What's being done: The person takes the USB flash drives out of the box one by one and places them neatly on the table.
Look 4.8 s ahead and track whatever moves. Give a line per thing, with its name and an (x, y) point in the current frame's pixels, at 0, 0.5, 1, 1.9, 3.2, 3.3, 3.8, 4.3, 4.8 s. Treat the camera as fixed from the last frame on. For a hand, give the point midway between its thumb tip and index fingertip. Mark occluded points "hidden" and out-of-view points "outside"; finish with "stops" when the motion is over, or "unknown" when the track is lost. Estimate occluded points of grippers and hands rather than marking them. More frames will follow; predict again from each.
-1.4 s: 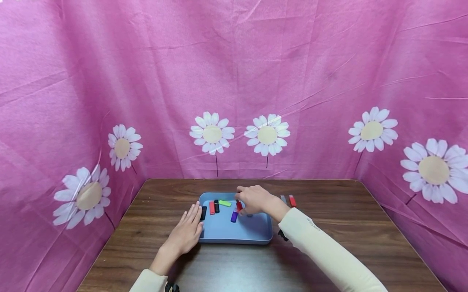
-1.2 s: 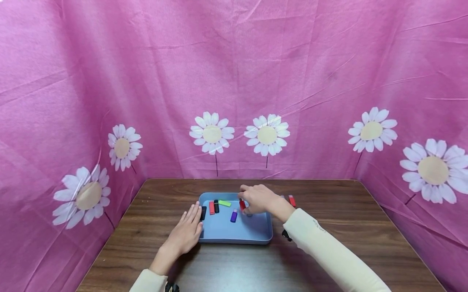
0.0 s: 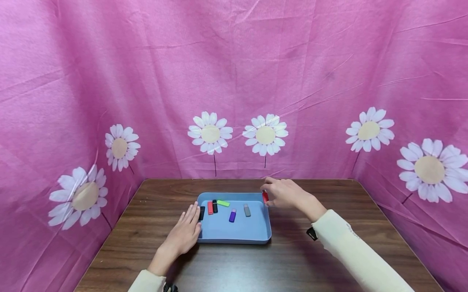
red USB flash drive: (265, 195) (276, 193) (285, 194) (299, 195) (300, 201) stops
right hand: (269, 200) (280, 196) (290, 197) (304, 197) (306, 202) (306, 203) (306, 202) (301, 197) (284, 196)

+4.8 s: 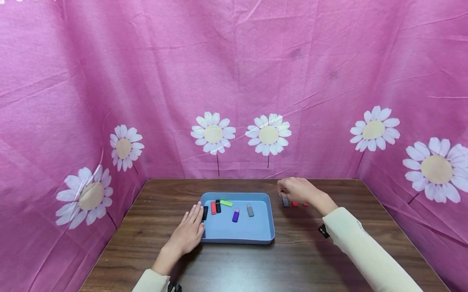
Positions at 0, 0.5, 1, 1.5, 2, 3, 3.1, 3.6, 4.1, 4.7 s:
purple USB flash drive: (235, 216) (235, 216) (235, 216) (235, 216) (235, 216) (236, 215) (236, 215) (237, 212) (241, 209) (249, 207)
right hand: (287, 196) (268, 195) (250, 200) (241, 206) (237, 212) (240, 219) (240, 219) (240, 216) (243, 212) (252, 212)

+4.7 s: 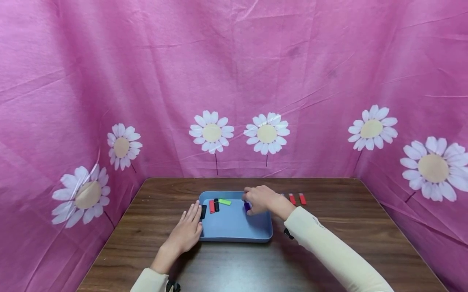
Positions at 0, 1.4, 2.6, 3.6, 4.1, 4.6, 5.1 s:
purple USB flash drive: (247, 206) (277, 197) (303, 196) (312, 198) stops
right hand: (250, 211) (281, 200) (308, 198) (318, 201) stops

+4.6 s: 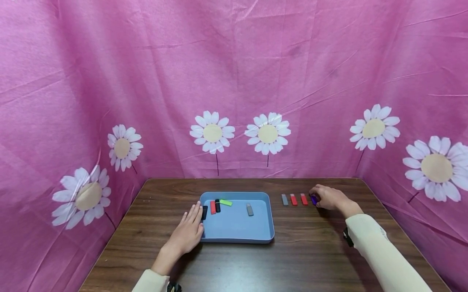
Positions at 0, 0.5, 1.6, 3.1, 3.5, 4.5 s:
right hand: (321, 202) (322, 201) (303, 195) (261, 197) (252, 199) (249, 205)

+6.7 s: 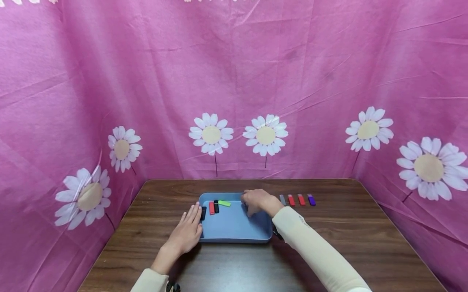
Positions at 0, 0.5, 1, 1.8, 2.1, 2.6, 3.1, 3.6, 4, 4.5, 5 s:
gray USB flash drive: (247, 209) (250, 206) (256, 204) (269, 202) (276, 200) (287, 198) (300, 197) (311, 196) (319, 197) (323, 199) (322, 200)
right hand: (250, 212) (254, 210) (259, 209) (274, 206) (281, 205) (293, 201) (304, 200) (315, 199) (323, 199) (330, 200) (329, 202)

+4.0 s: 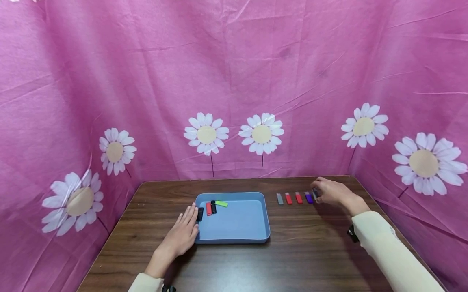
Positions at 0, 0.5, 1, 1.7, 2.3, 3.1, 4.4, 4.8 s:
right hand: (320, 197) (327, 198) (326, 199) (326, 200) (326, 200) (295, 196) (238, 200) (227, 202)

